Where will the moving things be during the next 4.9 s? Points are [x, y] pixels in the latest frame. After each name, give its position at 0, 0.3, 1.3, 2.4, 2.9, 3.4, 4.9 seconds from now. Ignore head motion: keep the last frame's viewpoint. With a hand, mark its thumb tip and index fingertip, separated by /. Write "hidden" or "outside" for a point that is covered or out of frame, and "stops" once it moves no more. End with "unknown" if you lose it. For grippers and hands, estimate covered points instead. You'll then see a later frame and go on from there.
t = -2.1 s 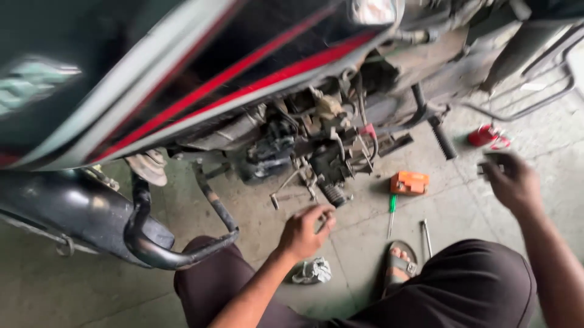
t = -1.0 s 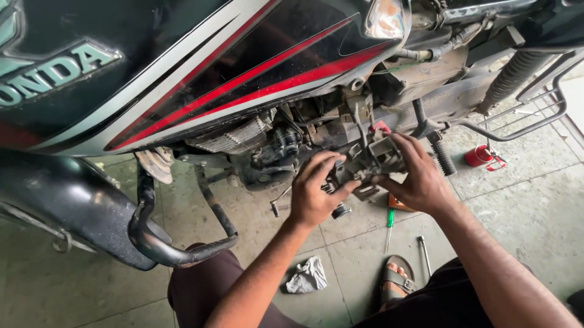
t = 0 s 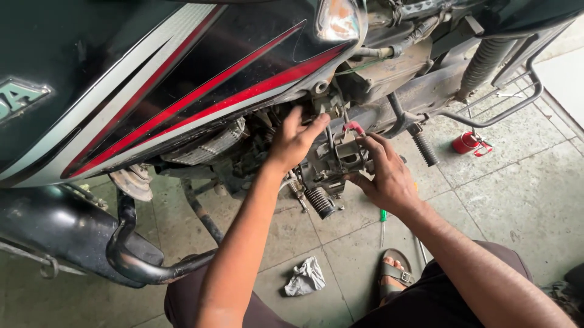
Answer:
dusty black plastic battery box with relay and cables: [338, 162] [346, 158] [346, 168] [338, 160] [330, 158] [334, 151] [337, 150]
left hand: [321, 117]/[317, 110] [336, 133]/[323, 106] [350, 186]/[332, 152] [301, 145]/[301, 150] [294, 144]/[296, 155] [308, 155]/[302, 152] [332, 158]/[310, 148]
right hand: [346, 178]/[362, 136] [357, 174]/[373, 132] [393, 172]/[399, 150] [416, 160]/[414, 142] [370, 135]/[370, 93] [365, 150]/[362, 91] [364, 133]/[372, 87]

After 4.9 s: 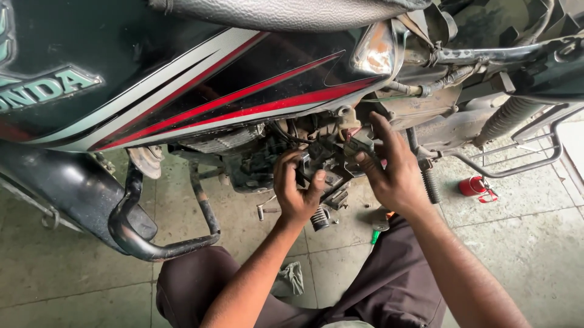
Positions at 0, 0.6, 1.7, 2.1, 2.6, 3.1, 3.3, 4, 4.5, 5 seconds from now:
dusty black plastic battery box with relay and cables: [333, 166] [332, 164] [337, 170] [311, 178] [322, 175] [330, 172] [336, 172] [339, 171] [337, 172] [334, 175]
left hand: [323, 173]/[307, 159] [324, 173]/[307, 161] [318, 155]/[307, 141] [273, 114]/[278, 120] [256, 122]/[265, 118] [272, 111]/[278, 116] [276, 113]/[282, 117] [305, 144]/[309, 140] [290, 162]/[294, 151] [329, 153]/[315, 143]
right hand: [356, 157]/[372, 118] [360, 152]/[376, 116] [357, 171]/[346, 156] [335, 187]/[340, 171] [343, 180]/[350, 164] [350, 177]/[357, 160] [353, 181]/[361, 175] [361, 174]/[355, 156] [360, 177]/[357, 158] [347, 181]/[353, 161]

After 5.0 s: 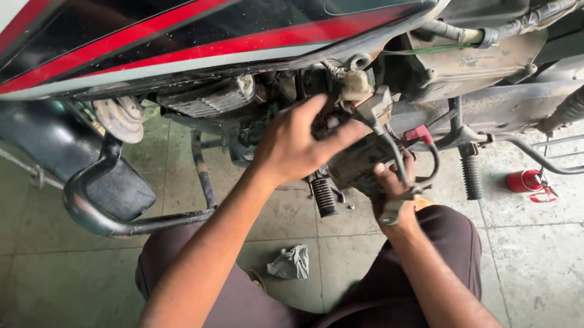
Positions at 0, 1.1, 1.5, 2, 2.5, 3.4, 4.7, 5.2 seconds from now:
dusty black plastic battery box with relay and cables: [360, 159] [340, 151] [345, 146] [350, 141] [349, 140] [355, 146] [361, 152] [358, 160]
left hand: [353, 129]/[336, 112] [350, 144]/[329, 96] [349, 140]/[328, 99] [340, 145]/[334, 116] [339, 145]/[335, 110] [332, 153]/[337, 124] [312, 141]/[304, 88] [356, 146]/[314, 78]
right hand: [378, 169]/[390, 141] [421, 169]/[417, 156] [347, 148]/[379, 114] [346, 145]/[384, 102] [343, 144]/[375, 103] [384, 144]/[385, 106] [416, 178]/[388, 149] [391, 166]/[380, 152]

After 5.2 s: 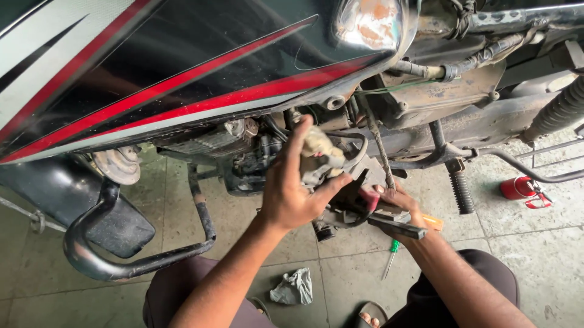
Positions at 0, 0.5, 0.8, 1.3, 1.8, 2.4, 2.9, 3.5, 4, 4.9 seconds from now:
dusty black plastic battery box with relay and cables: [351, 187] [342, 186] [339, 179] [337, 178] [340, 169] [329, 185] [337, 174] [334, 169] [333, 178] [342, 178]
left hand: [347, 177]/[303, 118] [324, 188]/[280, 119] [318, 187]/[279, 121] [309, 189]/[275, 123] [300, 190]/[266, 122] [292, 183]/[253, 122] [306, 177]/[255, 115] [312, 179]/[269, 121] [310, 184]/[274, 119] [321, 199]/[281, 115]
right hand: [385, 190]/[374, 175] [366, 195]/[354, 184] [365, 180]/[353, 165] [363, 179]/[353, 169] [381, 165]/[368, 155] [347, 233]/[358, 162] [349, 209]/[359, 172] [353, 203]/[351, 164] [341, 219]/[339, 200] [367, 210]/[369, 204]

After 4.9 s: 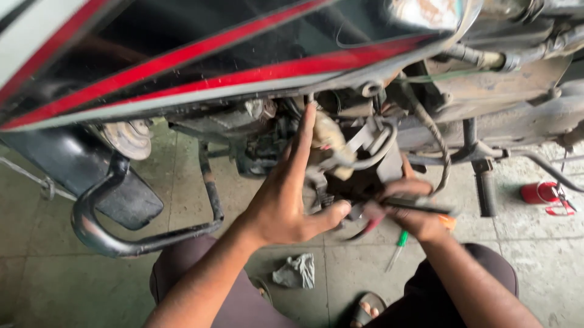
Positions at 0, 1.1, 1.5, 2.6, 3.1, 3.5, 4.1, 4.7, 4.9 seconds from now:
dusty black plastic battery box with relay and cables: [360, 173] [329, 175] [332, 165] [333, 160] [327, 169] [333, 162] [344, 159] [351, 162] [352, 163]
left hand: [340, 196]/[305, 100] [320, 168]/[315, 140] [318, 171]/[312, 128] [318, 166]/[318, 145] [335, 175]/[315, 110] [332, 173]/[328, 122] [335, 169]/[339, 125] [349, 168]/[351, 131] [348, 174]/[354, 116]
right hand: [381, 207]/[384, 201] [407, 189]/[425, 160] [372, 169]/[376, 133] [369, 152]/[375, 129] [354, 157]/[355, 143] [354, 154]/[355, 147] [358, 155]/[368, 144] [360, 152]/[378, 141] [359, 159]/[376, 145]

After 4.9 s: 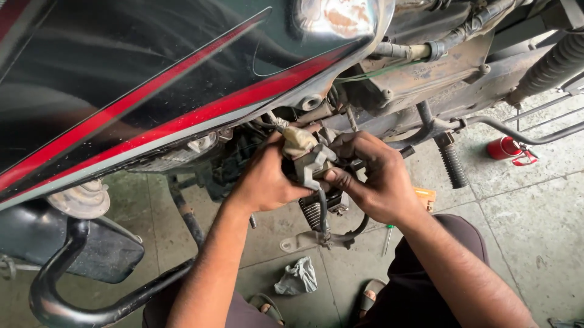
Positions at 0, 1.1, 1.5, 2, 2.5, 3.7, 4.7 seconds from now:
dusty black plastic battery box with relay and cables: [321, 178] [324, 172] [323, 169] [317, 168] [314, 163] [311, 181] [311, 182]
left hand: [320, 189]/[315, 131] [323, 184]/[315, 134] [326, 184]/[315, 136] [324, 179]/[316, 143] [323, 178]/[306, 135] [325, 183]/[295, 157] [307, 150]/[304, 142]
right hand: [327, 174]/[341, 157] [327, 172]/[343, 159] [327, 161]/[341, 148] [327, 160]/[336, 144] [338, 148]/[342, 139] [331, 190]/[317, 162] [325, 168]/[310, 157]

